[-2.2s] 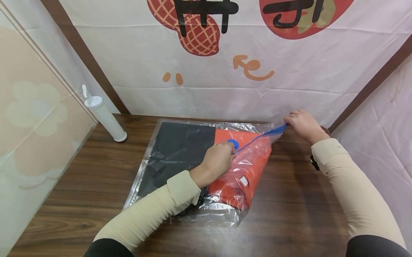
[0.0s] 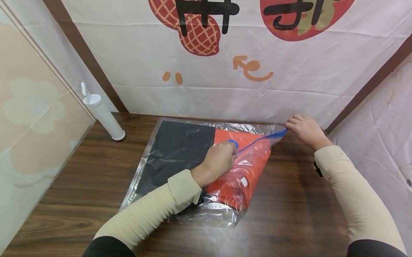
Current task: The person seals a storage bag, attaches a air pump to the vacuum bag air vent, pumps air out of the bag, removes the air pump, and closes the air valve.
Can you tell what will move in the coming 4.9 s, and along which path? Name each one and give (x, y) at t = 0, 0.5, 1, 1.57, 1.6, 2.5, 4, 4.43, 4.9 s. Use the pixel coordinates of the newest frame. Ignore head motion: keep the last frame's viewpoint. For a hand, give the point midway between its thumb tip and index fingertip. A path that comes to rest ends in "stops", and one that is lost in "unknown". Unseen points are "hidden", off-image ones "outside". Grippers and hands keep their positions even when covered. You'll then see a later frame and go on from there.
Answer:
clear vacuum storage bag with black and orange clothes: (205, 170) (206, 170) (206, 170) (207, 171) (207, 171) (221, 171) stops
left hand: (227, 156) (227, 156) (229, 156) (242, 159) (244, 159) (186, 157) (167, 178) stops
right hand: (279, 126) (278, 129) (279, 123) (273, 128) (273, 129) (281, 144) (261, 181) stops

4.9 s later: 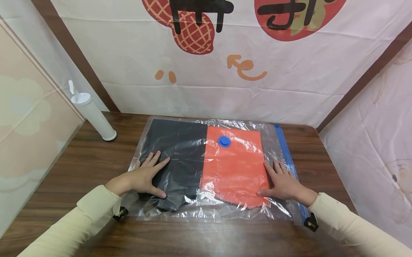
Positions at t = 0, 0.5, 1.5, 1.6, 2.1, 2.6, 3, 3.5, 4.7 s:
left hand: (161, 175) (161, 173) (204, 137) (205, 137) (207, 143) stops
right hand: (252, 177) (252, 175) (227, 133) (226, 130) (216, 137) (215, 141) stops

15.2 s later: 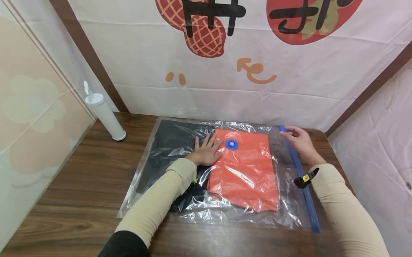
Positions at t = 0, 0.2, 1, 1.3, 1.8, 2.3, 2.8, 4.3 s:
round blue valve cap: (283, 129) (293, 133) (307, 149) stops
right hand: (273, 131) (283, 134) (298, 150) (298, 151) (301, 141) (252, 143) (233, 161) (233, 161)

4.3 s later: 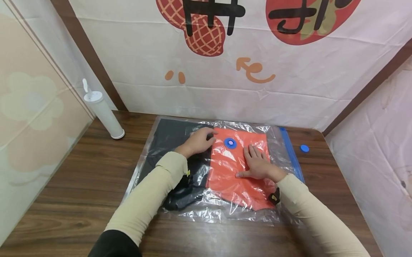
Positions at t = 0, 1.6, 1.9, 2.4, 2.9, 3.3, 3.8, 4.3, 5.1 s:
white hand air pump: (104, 114) (104, 114) (104, 114) (104, 115) (106, 114) (112, 112) (139, 100) (183, 97) (234, 119)

